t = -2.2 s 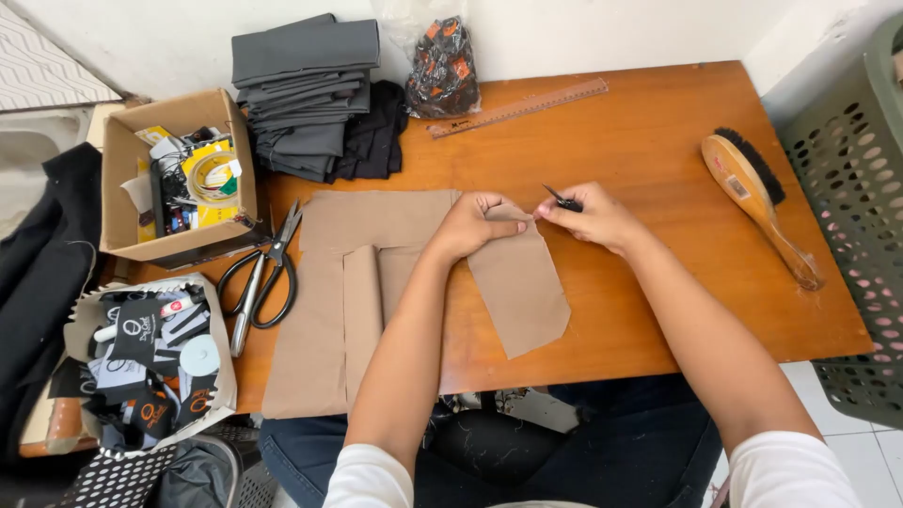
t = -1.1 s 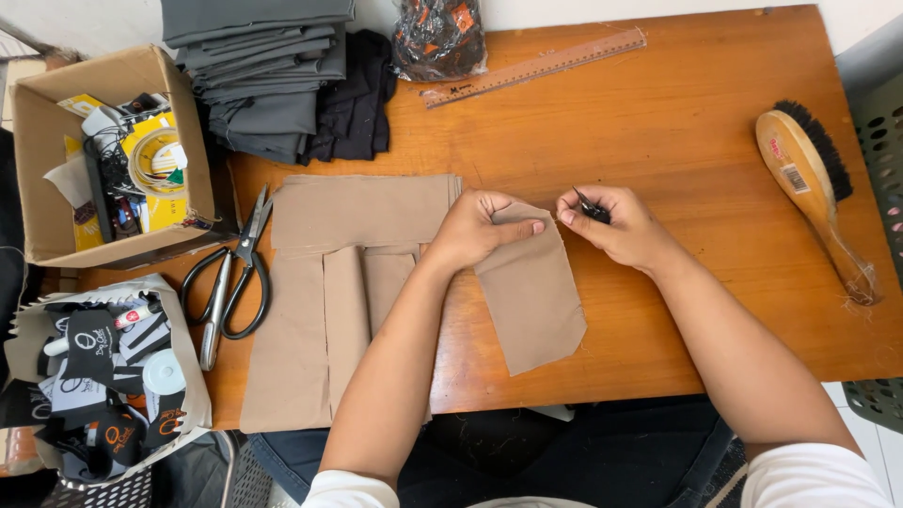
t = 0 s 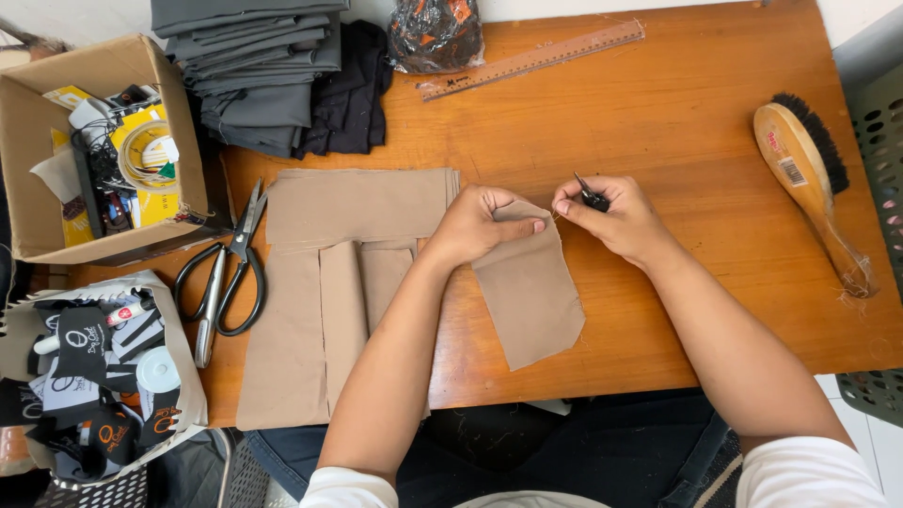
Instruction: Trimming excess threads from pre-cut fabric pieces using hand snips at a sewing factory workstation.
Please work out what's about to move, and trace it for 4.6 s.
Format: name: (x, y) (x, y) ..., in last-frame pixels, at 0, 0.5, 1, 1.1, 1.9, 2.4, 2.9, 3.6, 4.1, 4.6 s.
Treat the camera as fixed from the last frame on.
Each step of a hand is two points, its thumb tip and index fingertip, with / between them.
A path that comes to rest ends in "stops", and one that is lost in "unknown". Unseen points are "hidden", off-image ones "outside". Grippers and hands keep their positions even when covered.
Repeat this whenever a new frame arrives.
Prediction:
small tan fabric piece with clipped corners: (529, 288) (530, 289) (530, 274) (530, 274) (538, 263) (531, 257) (530, 258) (525, 273) (535, 257) (545, 236)
black thread snips: (591, 196) (596, 203) (594, 215) (594, 214) (598, 194) (585, 200) (604, 186) (608, 177) (604, 178) (648, 146)
left hand: (544, 227)/(544, 214) (545, 222)/(545, 208) (534, 207)/(534, 198) (532, 209)/(532, 202) (528, 216)/(510, 188) (533, 241)/(517, 167) (533, 244)/(526, 178) (544, 266)/(533, 200) (537, 212)/(537, 179) (578, 324)/(582, 300)
right hand: (550, 207)/(552, 199) (556, 218)/(555, 206) (562, 242)/(560, 229) (559, 239)/(558, 228) (569, 211)/(569, 206) (558, 210)/(557, 214) (579, 188)/(581, 195) (584, 181)/(583, 184) (581, 184)/(577, 188) (626, 154)/(618, 165)

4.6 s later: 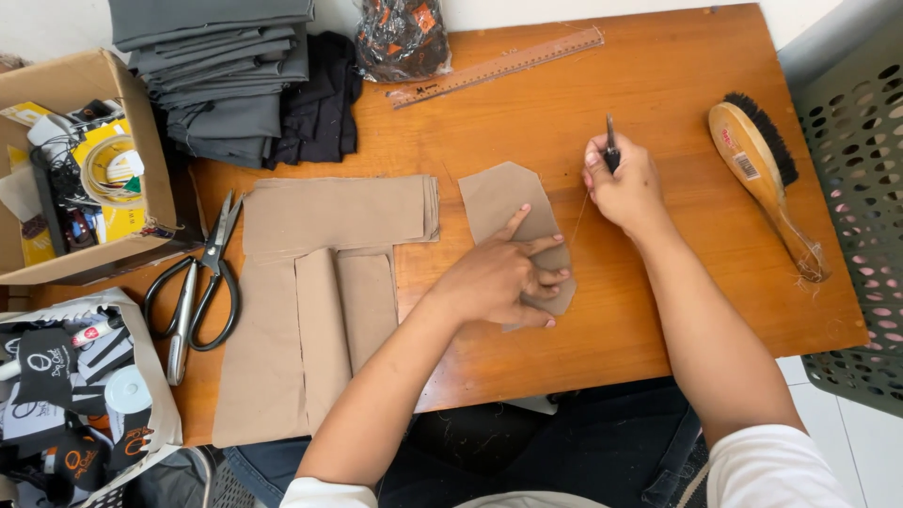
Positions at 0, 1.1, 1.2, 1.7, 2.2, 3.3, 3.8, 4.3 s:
small tan fabric piece with clipped corners: (516, 237) (492, 217) (494, 217) (494, 220) (495, 221) (496, 227) stops
black thread snips: (611, 147) (555, 226) (571, 199) (562, 184) (538, 185) (574, 185) (556, 204) (548, 194)
left hand: (552, 321)/(555, 298) (549, 291)/(503, 180) (548, 294)/(503, 180) (545, 308)/(514, 184) (546, 307)/(515, 186) (540, 281)/(512, 182) (540, 283)/(512, 183) (540, 299)/(513, 182)
right hand: (591, 155)/(584, 166) (545, 244)/(549, 237) (562, 212)/(567, 211) (535, 191)/(538, 174) (536, 194)/(528, 182) (552, 190)/(555, 201) (538, 212)/(537, 198) (560, 201)/(559, 193)

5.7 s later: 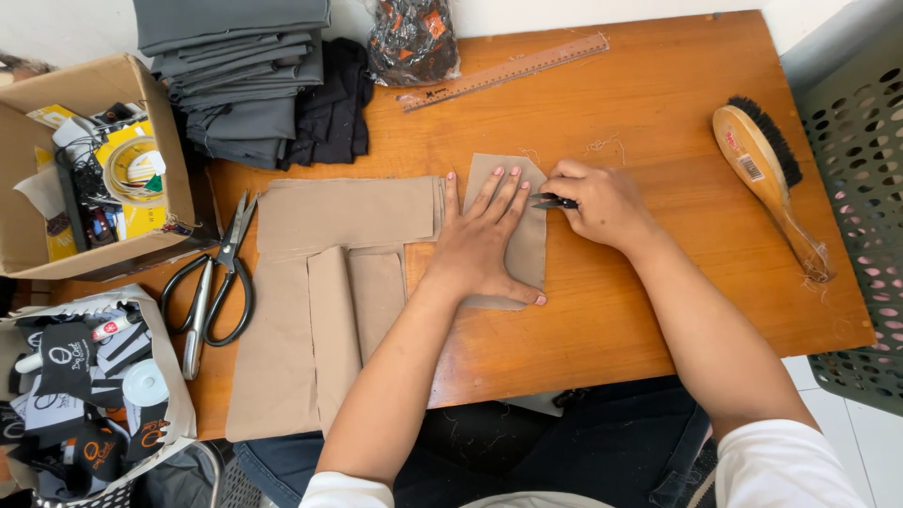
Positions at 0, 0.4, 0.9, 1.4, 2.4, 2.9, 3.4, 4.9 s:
small tan fabric piece with clipped corners: (505, 231) (505, 231) (505, 231) (506, 232) (508, 235) (508, 242) (524, 261) (524, 248)
black thread snips: (556, 202) (564, 195) (589, 189) (590, 177) (576, 181) (567, 188) (583, 197) (577, 183)
left hand: (548, 303)/(526, 188) (547, 302)/(525, 187) (556, 288)/(524, 180) (541, 305)/(525, 179) (558, 278)/(536, 193) (520, 222)/(519, 168) (528, 220)/(512, 183) (543, 229)/(503, 194)
right hand: (557, 201)/(548, 201) (560, 197)/(561, 198) (562, 191)/(565, 200) (568, 177)/(569, 190) (559, 186)/(557, 181) (554, 196)/(552, 189) (552, 194)/(556, 203) (547, 199)/(550, 195)

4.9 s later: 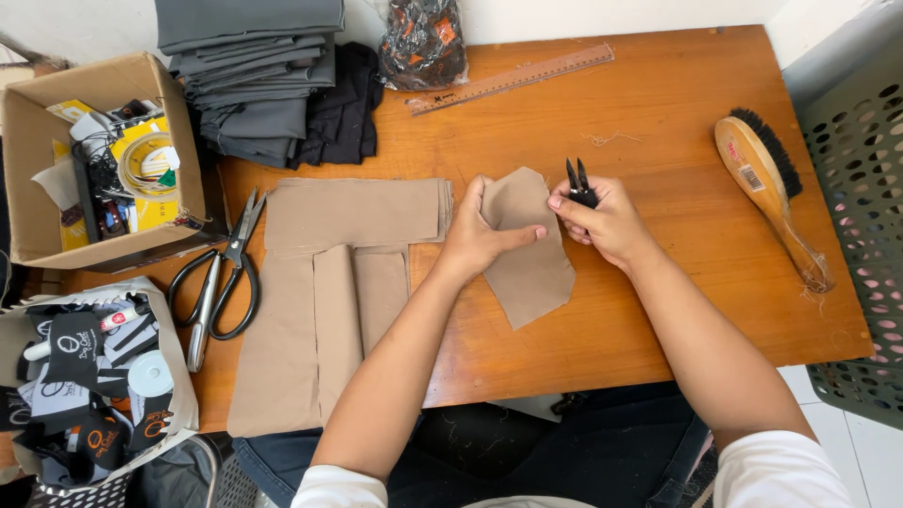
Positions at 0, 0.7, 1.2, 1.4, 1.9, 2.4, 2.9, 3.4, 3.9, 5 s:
black thread snips: (580, 188) (579, 199) (572, 184) (588, 179) (643, 138) (581, 177) (578, 176) (576, 179) (570, 197) (602, 163)
left hand: (545, 232)/(507, 196) (566, 266)/(533, 196) (563, 282)/(531, 195) (565, 295)/(531, 195) (566, 333)/(534, 193) stops
right hand: (550, 203)/(553, 200) (560, 205)/(560, 196) (576, 187)/(570, 180) (572, 175)/(573, 175) (617, 133)/(615, 137) (553, 190)/(561, 198) (559, 191)/(559, 190) (555, 196)/(553, 193) (549, 211)/(551, 206) (568, 169)/(588, 196)

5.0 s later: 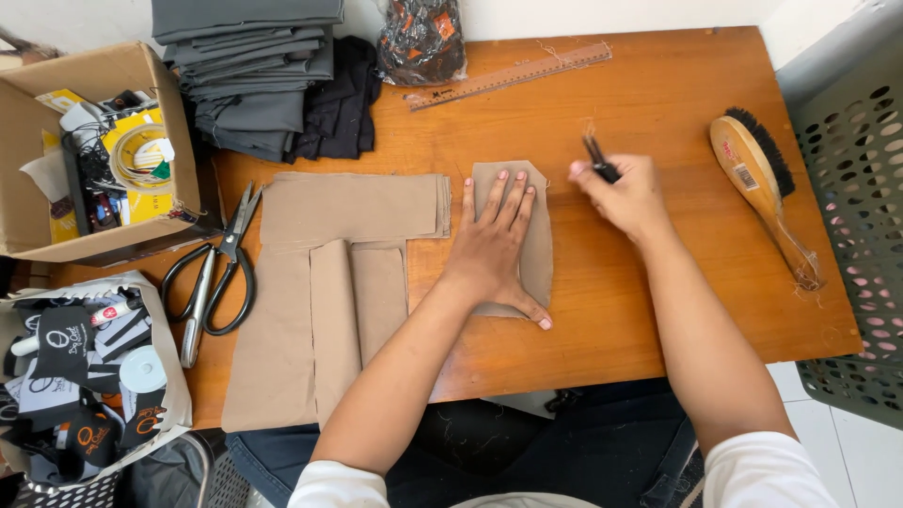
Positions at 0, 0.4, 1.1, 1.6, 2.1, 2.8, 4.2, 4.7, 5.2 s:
black thread snips: (600, 161) (569, 172) (574, 172) (580, 181) (567, 170) (610, 161) (595, 190) (617, 177) (594, 195)
left hand: (560, 331)/(531, 192) (558, 332)/(532, 190) (572, 292)/(538, 189) (544, 261)/(544, 205) (572, 321)/(536, 197) (579, 312)/(548, 203) (575, 329)/(550, 202) stops
right hand: (566, 167)/(585, 193) (555, 185)/(557, 190) (560, 172)/(566, 174) (565, 189)/(572, 183) (568, 179)/(572, 174) (584, 160)/(584, 161) (578, 202)/(588, 198) (588, 188)/(594, 180) (565, 209)/(569, 201)

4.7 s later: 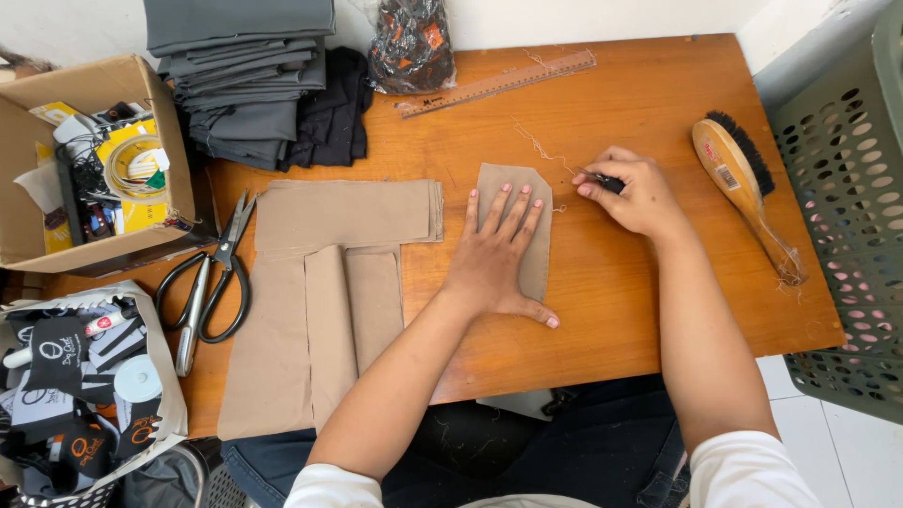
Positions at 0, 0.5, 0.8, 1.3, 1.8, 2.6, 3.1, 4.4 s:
small tan fabric piece with clipped corners: (512, 240) (513, 241) (512, 237) (511, 235) (514, 248) (491, 258) (511, 257) (545, 272)
black thread snips: (604, 181) (583, 198) (575, 189) (581, 191) (572, 187) (589, 194) (604, 178) (594, 207)
left hand: (567, 329)/(540, 205) (567, 331)/(540, 205) (562, 332)/(538, 199) (543, 314)/(537, 283) (531, 310)/(530, 316) (434, 266)/(450, 270) (485, 270)/(464, 262) (576, 255)/(564, 202)
right hand: (576, 191)/(582, 184) (555, 212)/(558, 204) (558, 202)/(562, 197) (557, 206)/(563, 200) (562, 197)/(562, 197) (558, 205)/(563, 210) (576, 181)/(579, 186) (581, 229)/(603, 236)

